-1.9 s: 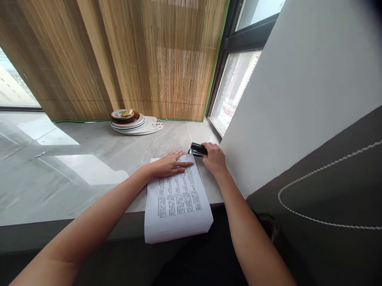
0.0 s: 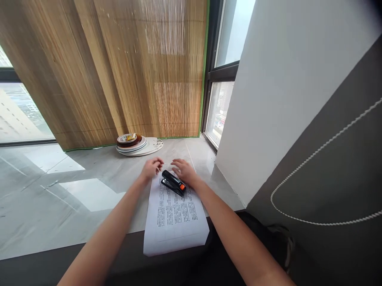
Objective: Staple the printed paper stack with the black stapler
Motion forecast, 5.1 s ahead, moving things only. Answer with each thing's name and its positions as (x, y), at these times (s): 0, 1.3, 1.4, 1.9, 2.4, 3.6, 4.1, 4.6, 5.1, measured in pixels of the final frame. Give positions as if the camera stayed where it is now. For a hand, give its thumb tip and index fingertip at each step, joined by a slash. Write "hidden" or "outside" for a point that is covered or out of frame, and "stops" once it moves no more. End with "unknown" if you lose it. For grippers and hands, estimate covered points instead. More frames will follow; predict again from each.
black stapler: (173, 183) (177, 179) (177, 179) (177, 179) (177, 180) (177, 174) (173, 175) (177, 183) (179, 185)
small strip of staples: hidden hidden hidden hidden hidden hidden hidden (158, 185) (169, 177)
left hand: (160, 163)/(162, 163) (163, 189)/(165, 181) (162, 188)/(165, 181) (163, 189)/(165, 183) (162, 190)/(164, 184) (154, 174)/(153, 170) (147, 174)/(148, 174) (155, 180)/(159, 182) (165, 178)/(172, 176)
right hand: (173, 168)/(172, 165) (188, 185)/(187, 179) (188, 183)/(187, 180) (188, 178)/(187, 180) (188, 180)/(188, 181) (184, 181)/(180, 176) (181, 182)/(177, 177) (175, 189)/(176, 178) (184, 187)/(181, 185)

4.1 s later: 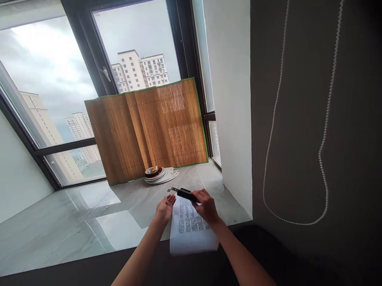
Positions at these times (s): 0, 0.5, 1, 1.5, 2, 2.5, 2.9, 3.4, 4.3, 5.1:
black stapler: (187, 195) (192, 202) (193, 203) (193, 203) (193, 203) (191, 202) (190, 202) (188, 205) (193, 198) (204, 191)
small strip of staples: hidden (177, 206) (185, 198) (193, 191) (201, 184) stops
left hand: (169, 196)/(169, 195) (174, 199)/(177, 199) (180, 193)/(185, 193) (160, 200)/(163, 195) (167, 198)/(169, 198) (172, 200)/(177, 196) (174, 203)/(180, 196) (177, 205)/(178, 203) (177, 204)/(178, 203) (181, 207)/(179, 208)
right hand: (193, 199)/(189, 195) (189, 204)/(189, 196) (193, 199)/(191, 198) (203, 186)/(202, 189) (206, 181)/(204, 183) (192, 206)/(191, 199) (192, 207)/(190, 201) (192, 208)/(189, 204) (194, 202)/(192, 195) (204, 195)/(201, 187)

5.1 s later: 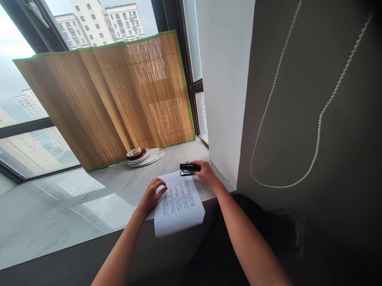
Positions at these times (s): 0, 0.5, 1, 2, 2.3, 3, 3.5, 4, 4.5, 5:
black stapler: (190, 168) (195, 168) (197, 171) (195, 171) (192, 168) (183, 166) (181, 166) (181, 167) (181, 164) (174, 162)
printed paper stack: (178, 203) (178, 203) (178, 203) (177, 207) (176, 192) stops
left hand: (166, 187)/(165, 188) (171, 194)/(175, 187) (169, 193)/(173, 187) (172, 196)/(177, 188) (181, 190)/(189, 180) (187, 192)/(194, 182) (187, 192)/(193, 182) (187, 192)/(192, 183) (186, 192)/(192, 182) (167, 173)/(171, 173)
right hand: (190, 172)/(187, 165) (197, 170)/(193, 164) (198, 173)/(193, 166) (197, 172)/(192, 167) (195, 170)/(188, 165) (194, 168)/(183, 165) (193, 168)/(183, 165) (194, 169)/(184, 167) (196, 170)/(185, 165) (189, 171)/(183, 163)

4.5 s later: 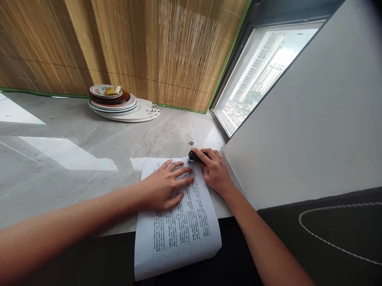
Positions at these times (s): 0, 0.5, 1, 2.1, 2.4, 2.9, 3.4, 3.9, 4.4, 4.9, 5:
black stapler: (198, 156) (202, 157) (191, 165) (191, 165) (185, 159) (181, 170) (178, 171) (174, 168) (177, 153) (180, 167) (181, 169)
left hand: (182, 195)/(196, 182) (159, 152)/(166, 155) (144, 141)/(146, 141) (152, 149)/(155, 153) (156, 153)/(157, 158) (153, 151)/(155, 157) (153, 151)/(155, 157) (151, 147)/(155, 150) (161, 141)/(168, 144) (156, 138)/(160, 132) (160, 136)/(164, 131)
right hand: (205, 164)/(191, 150) (199, 165)/(195, 149) (201, 149)/(194, 147) (173, 144)/(170, 139) (176, 168)/(179, 161) (182, 172)/(176, 160) (190, 169)/(179, 161) (171, 175)/(167, 168) (179, 162)/(166, 161) (183, 174)/(179, 165) (180, 176)/(178, 165)

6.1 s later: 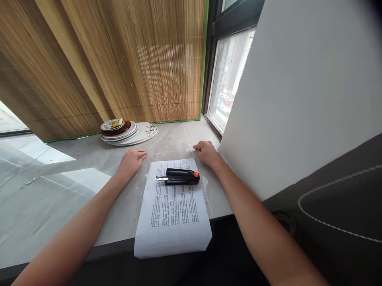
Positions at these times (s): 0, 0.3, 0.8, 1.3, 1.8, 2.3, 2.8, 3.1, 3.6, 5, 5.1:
black stapler: (181, 176) (181, 176) (177, 174) (178, 170) (179, 170) (178, 170) (179, 170) (188, 167) (171, 169) (175, 174) (175, 174)
left hand: (146, 157)/(149, 157) (146, 155)/(145, 155) (150, 151)/(155, 150) (161, 163)/(166, 156) (167, 174)/(170, 170) (168, 173)/(169, 170) (167, 175)/(169, 171) (166, 174)/(170, 174) (160, 167)/(156, 160) (135, 146)/(134, 152) (150, 153)/(149, 158)
right hand: (198, 150)/(191, 148) (200, 152)/(192, 150) (178, 183)/(177, 174) (179, 177)/(180, 174) (179, 177)/(181, 174) (179, 178)/(181, 174) (178, 177)/(182, 173) (187, 173)/(190, 169) (168, 178)/(170, 173) (166, 163)/(166, 154) (170, 162)/(169, 153)

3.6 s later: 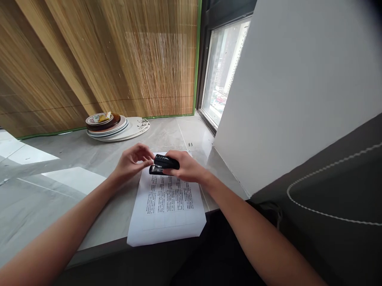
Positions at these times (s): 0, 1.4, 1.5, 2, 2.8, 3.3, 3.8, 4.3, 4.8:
black stapler: (165, 164) (169, 169) (169, 169) (165, 167) (188, 155) (182, 156) (181, 157) (179, 158) (189, 153)
printed paper stack: (168, 199) (168, 199) (168, 199) (175, 198) (163, 212) (166, 215) stops
left hand: (154, 162)/(149, 155) (126, 140)/(125, 146) (143, 148)/(142, 153) (156, 163)/(164, 158) (168, 177)/(180, 166) stops
right hand: (163, 173)/(165, 168) (160, 159)/(160, 150) (164, 158)/(163, 148) (167, 172)/(162, 163) (187, 159)/(178, 153) (179, 157)/(171, 154) (178, 158)/(172, 158) (179, 159)/(174, 161) (192, 157)/(187, 152)

